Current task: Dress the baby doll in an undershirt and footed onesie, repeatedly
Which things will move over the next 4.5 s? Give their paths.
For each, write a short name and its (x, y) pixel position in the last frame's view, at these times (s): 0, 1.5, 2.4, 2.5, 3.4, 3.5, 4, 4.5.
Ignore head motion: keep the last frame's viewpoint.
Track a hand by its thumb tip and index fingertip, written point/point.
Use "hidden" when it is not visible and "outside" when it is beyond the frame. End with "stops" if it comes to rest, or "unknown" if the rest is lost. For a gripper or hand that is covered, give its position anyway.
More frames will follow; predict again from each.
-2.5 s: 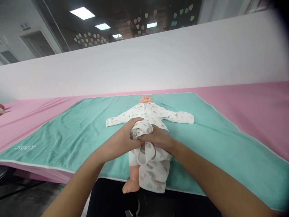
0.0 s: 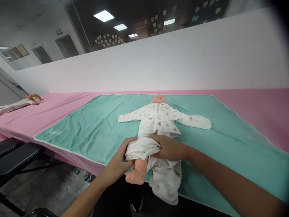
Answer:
white patterned baby pants: (157, 163) (155, 161) (157, 165) (158, 165) (154, 180) (153, 181) (159, 165) (162, 151)
left hand: (137, 157)/(138, 140) (125, 130)/(124, 128) (141, 145)/(147, 144) (143, 144)/(145, 146) (147, 165)/(153, 169) (145, 170)/(154, 173) (141, 147)/(138, 149) (143, 121)/(145, 121)
right hand: (150, 155)/(146, 146) (215, 133)/(217, 130) (160, 153)/(160, 150) (163, 147)/(163, 147) (161, 175)/(165, 180) (165, 184)/(166, 182) (162, 144)/(160, 144) (166, 122)/(163, 120)

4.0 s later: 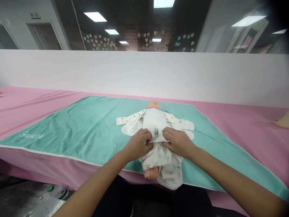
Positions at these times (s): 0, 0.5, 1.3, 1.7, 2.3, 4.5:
white patterned baby pants: (163, 159) (162, 149) (161, 151) (160, 152) (160, 153) (159, 148)
left hand: (150, 144)/(149, 145) (147, 123)/(149, 123) (147, 122)/(148, 119) (146, 121)/(146, 121) (148, 122)/(148, 118) (151, 120)/(152, 118)
right hand: (166, 140)/(166, 141) (166, 123)/(163, 122) (165, 123)/(165, 118) (168, 121)/(167, 122) (165, 128)/(168, 128) (167, 129)/(163, 120)

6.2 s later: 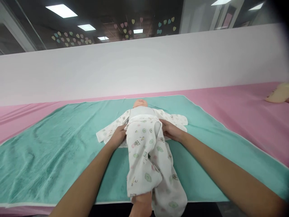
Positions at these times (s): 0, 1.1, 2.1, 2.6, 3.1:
white patterned baby pants: (151, 159) (153, 162) (153, 153) stops
left hand: (130, 132)/(131, 134) (139, 128)/(139, 122) (133, 114)/(133, 118) (132, 130)/(129, 130) (134, 130)/(136, 126)
right hand: (160, 131)/(156, 124) (157, 124)/(155, 126) (153, 114)/(154, 118) (159, 128)/(155, 127) (156, 126)/(156, 125)

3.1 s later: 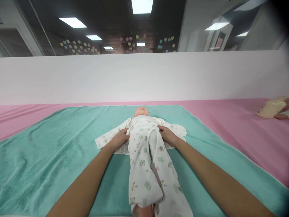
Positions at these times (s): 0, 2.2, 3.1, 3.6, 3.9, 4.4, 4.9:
left hand: (135, 138)/(137, 134) (131, 125)/(128, 130) (140, 135)/(141, 129) (137, 131)/(136, 128) (132, 127)/(131, 131) (130, 130)/(130, 128) (136, 128)/(135, 122)
right hand: (156, 135)/(156, 134) (144, 114)/(146, 117) (157, 132)/(157, 129) (157, 129)/(158, 128) (157, 126)/(158, 128) (157, 125)/(158, 128) (157, 126)/(157, 125)

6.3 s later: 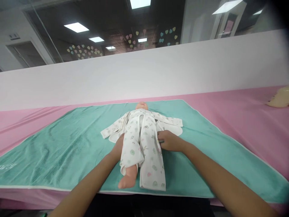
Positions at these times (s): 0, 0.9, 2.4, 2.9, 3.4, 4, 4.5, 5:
white patterned baby pants: (143, 145) (137, 146) (137, 153) (143, 147) (143, 153) (143, 158) stops
white patterned baby shirt: (142, 122) (142, 122) (142, 122) (142, 122) (142, 122) (143, 128) stops
baby doll: (142, 128) (140, 132) (140, 132) (143, 129) (143, 133) stops
left hand: (135, 141)/(135, 136) (124, 179)/(128, 164) (112, 160)/(115, 160) (138, 139)/(141, 134) (132, 145)/(137, 140) (114, 150)/(123, 149) (123, 118)/(123, 120) (125, 125)/(122, 128)
right hand: (160, 142)/(159, 146) (134, 180)/(135, 188) (172, 163)/(168, 162) (153, 133)/(150, 139) (156, 143)/(155, 145) (182, 140)/(176, 143) (162, 115)/(164, 118) (165, 126)/(166, 126)

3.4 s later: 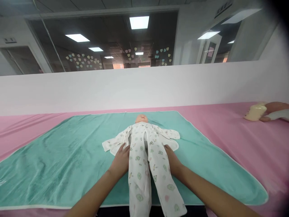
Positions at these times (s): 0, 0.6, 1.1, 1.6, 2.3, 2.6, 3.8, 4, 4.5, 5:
left hand: (135, 157)/(140, 151) (119, 161)/(127, 161) (126, 129)/(126, 131) (130, 138)/(126, 140) (134, 134)/(135, 131) (150, 148)/(148, 135) (112, 137)/(109, 139) (105, 133)/(104, 135) (116, 133)/(115, 131) (121, 133)/(122, 134)
right hand: (157, 154)/(157, 156) (180, 151)/(174, 154) (161, 127)/(163, 130) (165, 138)/(166, 138) (157, 127)/(159, 133) (145, 124)/(147, 126) (177, 129)/(179, 132) (183, 127)/(183, 129) (174, 133)/(173, 129) (159, 133)/(158, 128)

